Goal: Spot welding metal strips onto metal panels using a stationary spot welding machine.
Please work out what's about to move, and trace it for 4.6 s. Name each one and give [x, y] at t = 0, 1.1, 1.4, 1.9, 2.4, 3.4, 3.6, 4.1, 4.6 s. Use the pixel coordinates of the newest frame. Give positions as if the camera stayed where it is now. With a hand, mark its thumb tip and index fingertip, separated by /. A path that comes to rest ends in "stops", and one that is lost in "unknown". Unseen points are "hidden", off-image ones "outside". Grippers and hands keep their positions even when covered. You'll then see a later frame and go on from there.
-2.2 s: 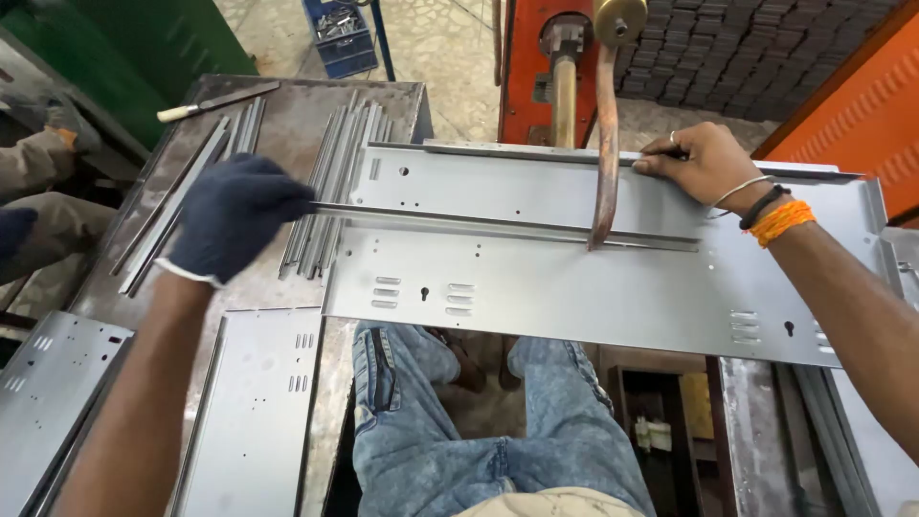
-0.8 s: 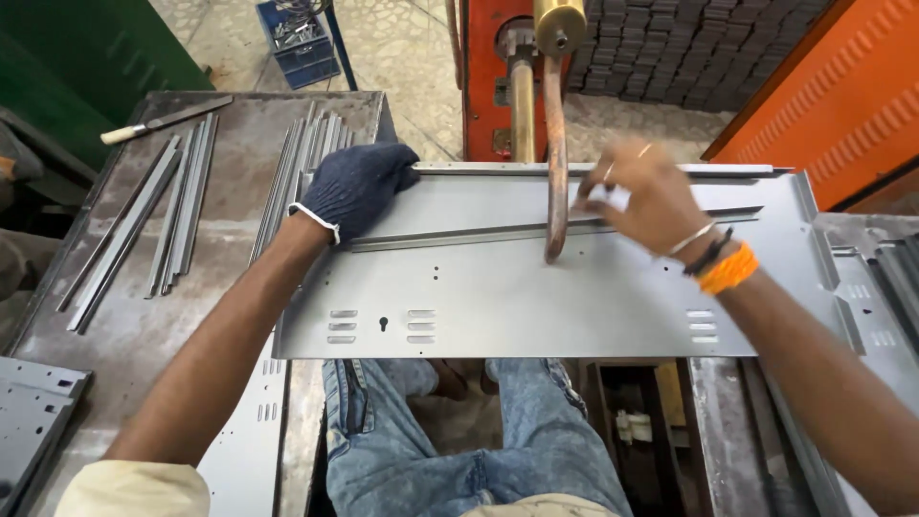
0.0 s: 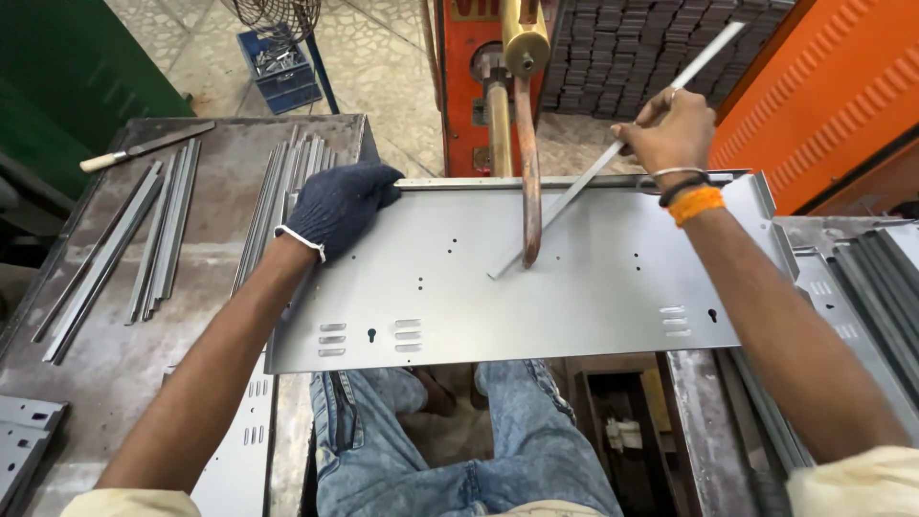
grey vented metal panel: [524, 273] [528, 274] [533, 273] [542, 277] [541, 272] [540, 270] [544, 271] stops
thin metal channel strip: [617, 148] [618, 221] [585, 212] [550, 218] [545, 201] [531, 192] [533, 192] [534, 193] [542, 194]
left hand: [393, 192]/[395, 183] [393, 194]/[399, 183] [386, 196]/[403, 180] [396, 201]/[403, 186] [389, 197]/[395, 185] [342, 178]/[348, 160] [339, 177]/[346, 156] [348, 178]/[357, 159] [360, 182]/[346, 177]
right hand: [619, 122]/[641, 123] [589, 203]/[577, 183] [587, 221]/[580, 207] [558, 228]/[570, 229] [556, 196]/[559, 166] [559, 189]/[554, 186] [561, 191]/[556, 187] [564, 191]/[561, 192] [571, 192]/[582, 190]

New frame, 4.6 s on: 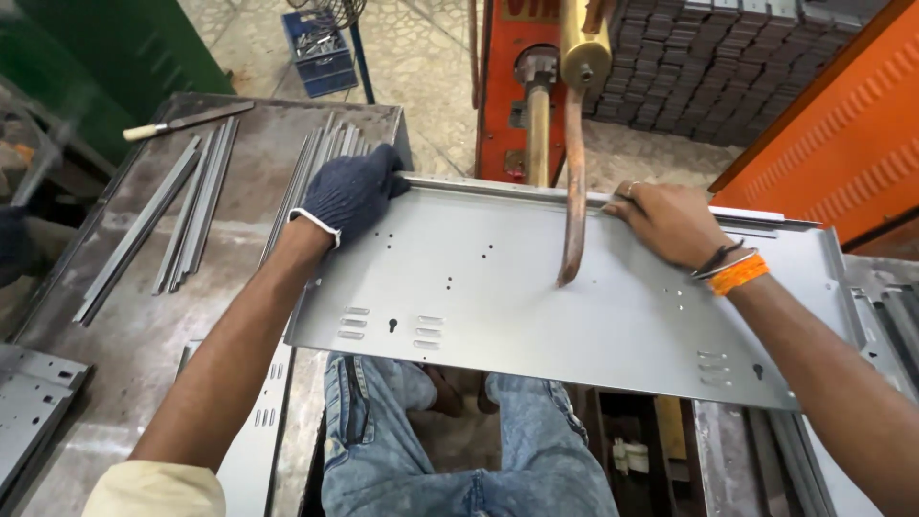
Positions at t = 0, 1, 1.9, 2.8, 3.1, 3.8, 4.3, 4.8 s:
grey vented metal panel: [574, 290] [569, 376] [657, 398] [737, 389] [579, 369] [451, 355] [449, 356] [456, 361]
thin metal channel strip: [582, 205] [580, 282] [662, 293] [727, 287] [600, 279] [469, 264] [463, 260] [470, 268]
long metal spacer bar: [589, 195] [589, 274] [670, 287] [736, 279] [601, 272] [464, 253] [460, 252] [467, 262]
left hand: [399, 178]/[386, 171] [375, 265]/[383, 250] [463, 266]/[460, 260] [514, 225]/[524, 176] [404, 260]/[397, 238] [483, 279]/[475, 244] [507, 266]/[494, 267] [502, 276]/[495, 273]
right hand: [612, 206]/[622, 205] [611, 280]/[617, 275] [699, 302]/[716, 302] [756, 291]/[804, 299] [643, 277]/[657, 260] [606, 264]/[623, 271] [601, 267]/[615, 265] [599, 281]/[615, 282]

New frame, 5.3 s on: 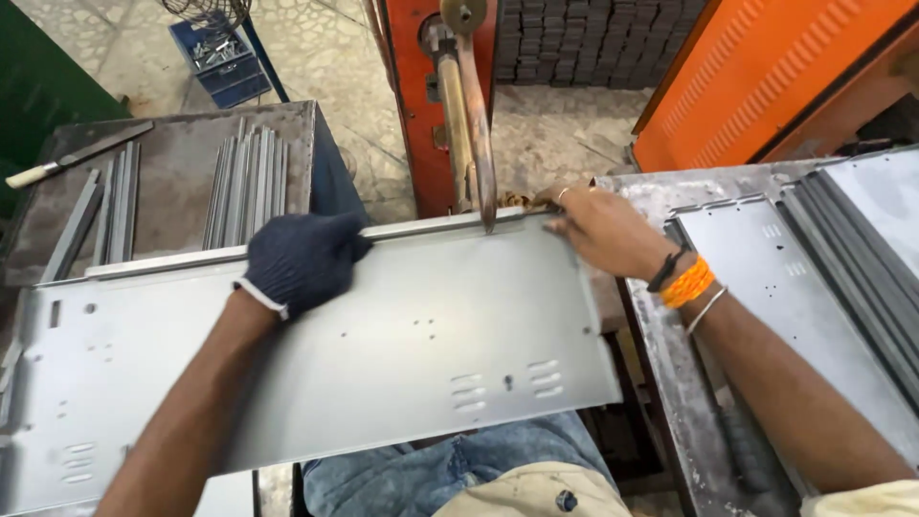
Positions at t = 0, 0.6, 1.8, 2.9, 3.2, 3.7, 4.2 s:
grey vented metal panel: [309, 352] [316, 341] [408, 430] [334, 443] [227, 499] [176, 445] [176, 445]
thin metal channel strip: [323, 248] [316, 265] [392, 345] hidden hidden hidden hidden
long metal spacer bar: [316, 241] [309, 258] [408, 334] [559, 351] [496, 354] [455, 376] [628, 329]
left hand: [362, 244]/[352, 242] [351, 258]/[336, 259] [434, 356]/[412, 334] [333, 344]/[334, 341] [180, 417]/[183, 436] [167, 418]/[178, 403] [592, 365]/[601, 359]
right hand: [550, 223]/[551, 201] [548, 226]/[536, 213] [517, 324]/[510, 299] [610, 394]/[617, 387] [525, 372]/[532, 365] [483, 389]/[488, 383] [631, 364]/[651, 371]

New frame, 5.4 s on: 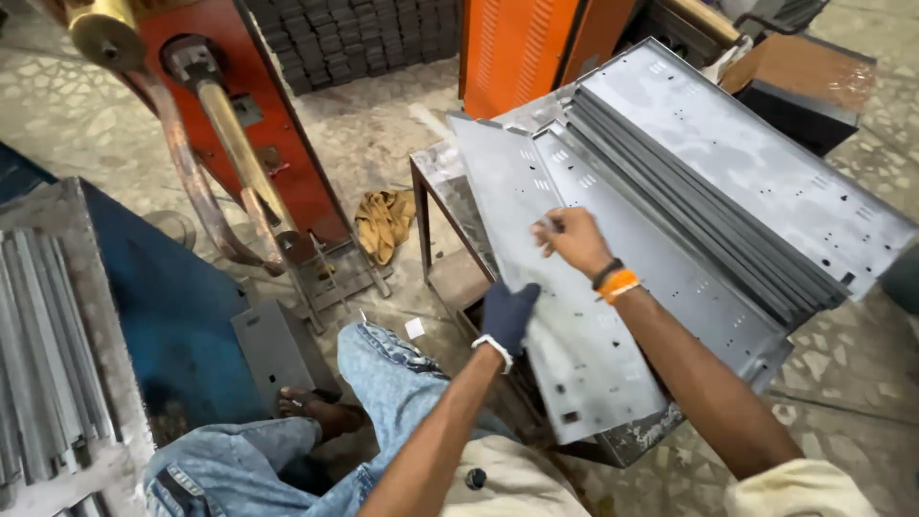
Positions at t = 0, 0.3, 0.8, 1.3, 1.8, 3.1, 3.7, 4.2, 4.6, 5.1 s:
grey vented metal panel: [553, 280] [481, 271] [279, 338] [205, 324] [181, 319] [258, 295] [259, 286] [271, 292] stops
long metal spacer bar: [524, 208] [552, 195] [367, 183] [443, 197] [201, 237] [263, 200] [271, 194] [266, 194] [240, 193] [241, 192]
thin metal channel strip: hidden hidden hidden hidden hidden hidden hidden outside outside [60, 391]
left hand: [539, 287]/[536, 279] [430, 290]/[434, 266] [231, 390]/[244, 352] [83, 395]/[22, 348] [61, 389]/outside [99, 444]/[99, 444] [106, 494]/[111, 486] outside outside outside
right hand: [533, 231]/[537, 235] [561, 228]/[555, 234] [383, 258]/[374, 249] [462, 197]/[468, 175] [250, 217]/[259, 193] [286, 203]/[295, 187] [293, 197]/[301, 186] [275, 193]/[282, 186] [259, 189]/[269, 179] [263, 189]/[272, 182]

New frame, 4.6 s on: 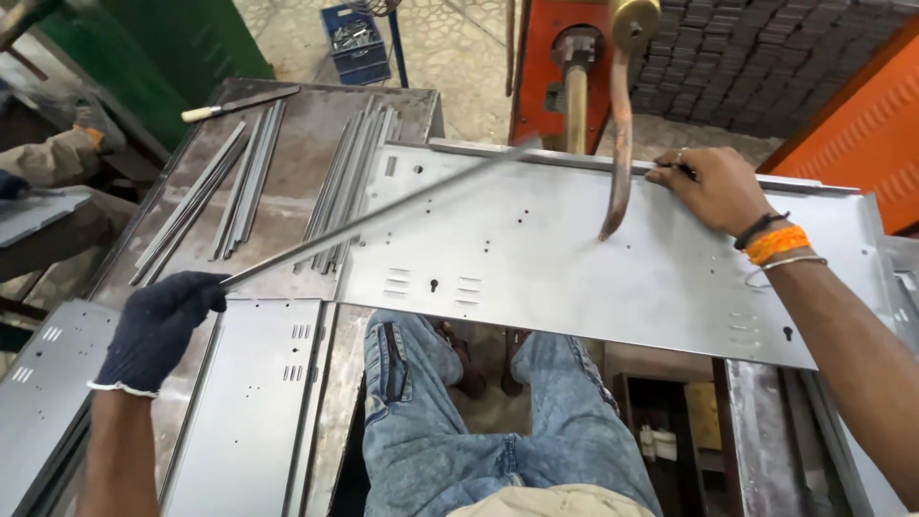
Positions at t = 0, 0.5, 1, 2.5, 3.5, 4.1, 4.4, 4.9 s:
thin metal channel strip: [381, 213] [442, 226] [432, 226] [367, 170] [521, 187] [633, 184] [642, 188] [622, 178]
left hand: [211, 297]/[222, 285] [261, 231]/[275, 223] [231, 213]/[246, 215] [476, 197]/[473, 191] [469, 188]/[461, 179] [571, 174]/[565, 171] [538, 170]/[534, 135] [425, 161]/[430, 146]
right hand: [657, 171]/[660, 167] [660, 173]/[661, 171] [656, 171]/[658, 167] [656, 172]/[664, 167] [668, 196]/[666, 169] [660, 209]/[660, 178] [671, 195]/[663, 176] [661, 180]/[659, 168]

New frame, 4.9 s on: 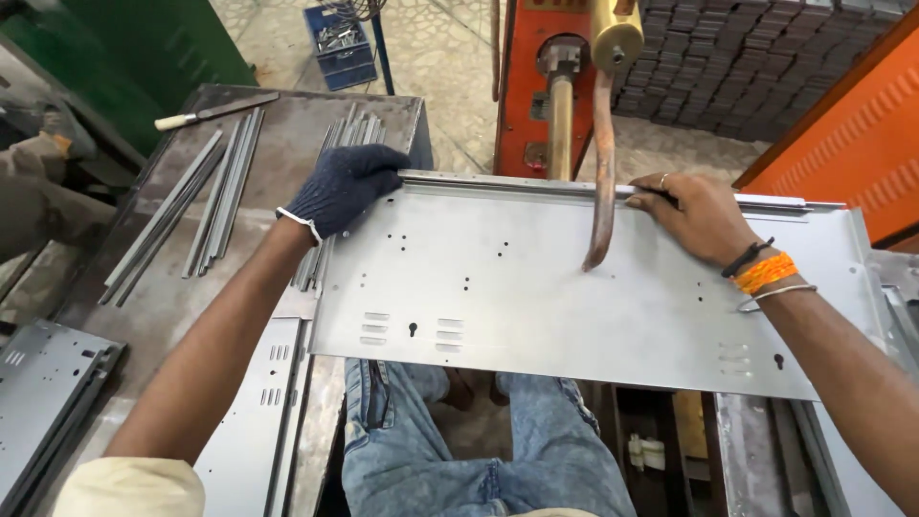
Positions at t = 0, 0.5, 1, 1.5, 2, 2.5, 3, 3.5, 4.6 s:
grey vented metal panel: [589, 287] [585, 281] [586, 283] [580, 288] [588, 356] [586, 375] [675, 376] [666, 401] [704, 375]
long metal spacer bar: [603, 188] [594, 184] [602, 186] [600, 191] [610, 250] [609, 271] [691, 267] [687, 289] [712, 264]
thin metal channel strip: [600, 197] [591, 192] [599, 195] [596, 200] [609, 258] [607, 279] [690, 276] [685, 297] [711, 273]
left hand: [398, 180]/[404, 164] [393, 174]/[410, 141] [413, 179]/[410, 172] [411, 178]/[408, 173] [410, 230]/[407, 221] [406, 241]/[404, 232] [482, 243]/[474, 237] [494, 257]/[486, 249] [521, 236]/[515, 208]
right hand: [640, 198]/[639, 186] [627, 193]/[628, 183] [626, 194]/[640, 189] [629, 201]/[633, 197] [637, 260]/[654, 267] [636, 282]/[637, 274] [696, 272]/[732, 281] [697, 304]/[726, 307] [712, 274]/[747, 279]

